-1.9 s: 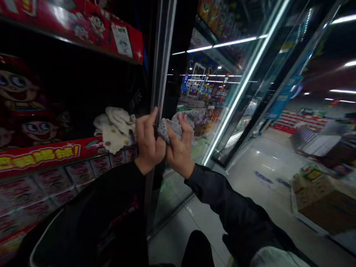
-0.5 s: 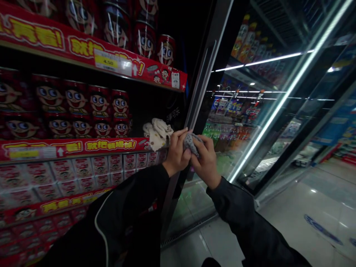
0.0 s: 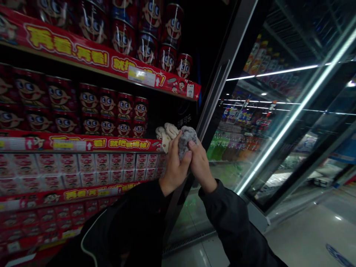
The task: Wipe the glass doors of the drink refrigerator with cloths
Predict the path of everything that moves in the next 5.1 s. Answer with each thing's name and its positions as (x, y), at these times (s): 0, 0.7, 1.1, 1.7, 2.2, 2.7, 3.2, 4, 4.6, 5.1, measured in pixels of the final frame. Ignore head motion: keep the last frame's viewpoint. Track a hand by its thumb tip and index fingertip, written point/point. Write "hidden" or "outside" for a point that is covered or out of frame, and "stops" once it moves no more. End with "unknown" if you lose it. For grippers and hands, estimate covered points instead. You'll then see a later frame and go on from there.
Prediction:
gray cloth: (187, 140) (155, 142) (165, 114) (176, 131) (166, 131) stops
white spotted cloth: (167, 136) (169, 144) (170, 144) (220, 135) (218, 128) (240, 137) (262, 149) (223, 147) (263, 148) (222, 134)
left hand: (186, 150)/(182, 134) (154, 146)/(153, 138) (162, 123)/(162, 107) (176, 128)/(174, 119) (208, 124)/(208, 113) (215, 139)/(213, 122) (213, 142)/(209, 121) (218, 143)/(203, 119) (217, 143)/(204, 120) (212, 142)/(204, 120)
right hand: (190, 142)/(181, 135) (160, 134)/(162, 130) (169, 139)/(168, 131) (223, 140)/(228, 132) (203, 136)/(215, 122) (236, 142)/(240, 133) (269, 141)/(266, 138) (215, 154)/(215, 147) (263, 140)/(264, 136) (211, 147)/(216, 132)

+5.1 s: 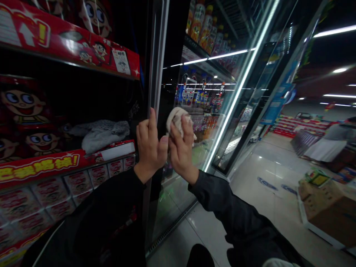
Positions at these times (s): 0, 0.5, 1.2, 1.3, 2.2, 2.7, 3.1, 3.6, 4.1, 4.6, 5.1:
white spotted cloth: (179, 123) (194, 129) (207, 129) (198, 125) (220, 123) (206, 122) (171, 138) (217, 123) (200, 129) (169, 138) (212, 127)
right hand: (170, 141)/(171, 123) (191, 140)/(186, 130) (202, 125)/(207, 119) (188, 131)/(198, 118) (215, 128)/(218, 117) (196, 130)/(205, 113) (172, 152)/(160, 146) (212, 133)/(213, 120) unknown

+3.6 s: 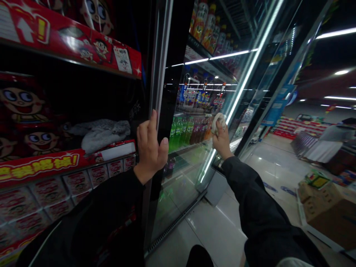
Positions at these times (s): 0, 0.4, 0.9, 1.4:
white spotted cloth: (218, 124) (201, 129) (170, 139) (213, 127)

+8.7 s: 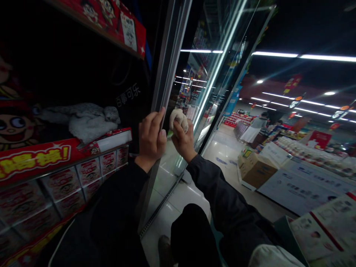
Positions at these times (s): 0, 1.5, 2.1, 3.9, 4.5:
white spotted cloth: (179, 120) (164, 127) (200, 114) (200, 123) (168, 124)
left hand: (163, 132)/(163, 108) (167, 132)/(166, 111) (168, 132)/(166, 112) (168, 134)/(164, 114) (168, 134)/(164, 115)
right hand: (174, 133)/(170, 121) (156, 144)/(155, 134) (196, 121)/(198, 113) (200, 116)/(199, 110) (168, 141)/(163, 131)

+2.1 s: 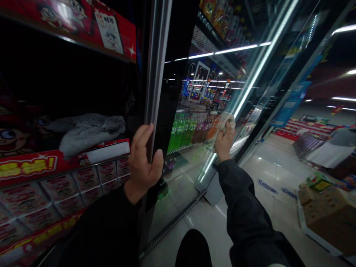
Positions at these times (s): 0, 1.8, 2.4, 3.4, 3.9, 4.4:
white spotted cloth: (227, 123) (226, 135) (167, 139) (190, 135) (203, 140) (204, 144)
right hand: (219, 132)/(224, 121) (226, 127)/(226, 118) (167, 159)/(156, 149) (179, 149)/(185, 133) (195, 149)/(195, 141) unknown

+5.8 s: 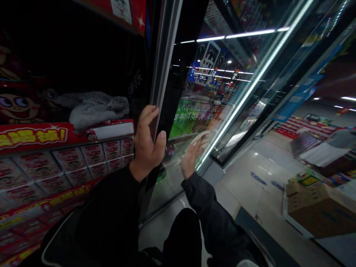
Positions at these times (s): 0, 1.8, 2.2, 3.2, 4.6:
white spotted cloth: (197, 145) (166, 164) (188, 157) hidden (183, 171)
right hand: (192, 146)/(201, 137) (153, 172)/(165, 156) (180, 161)/(184, 150) unknown

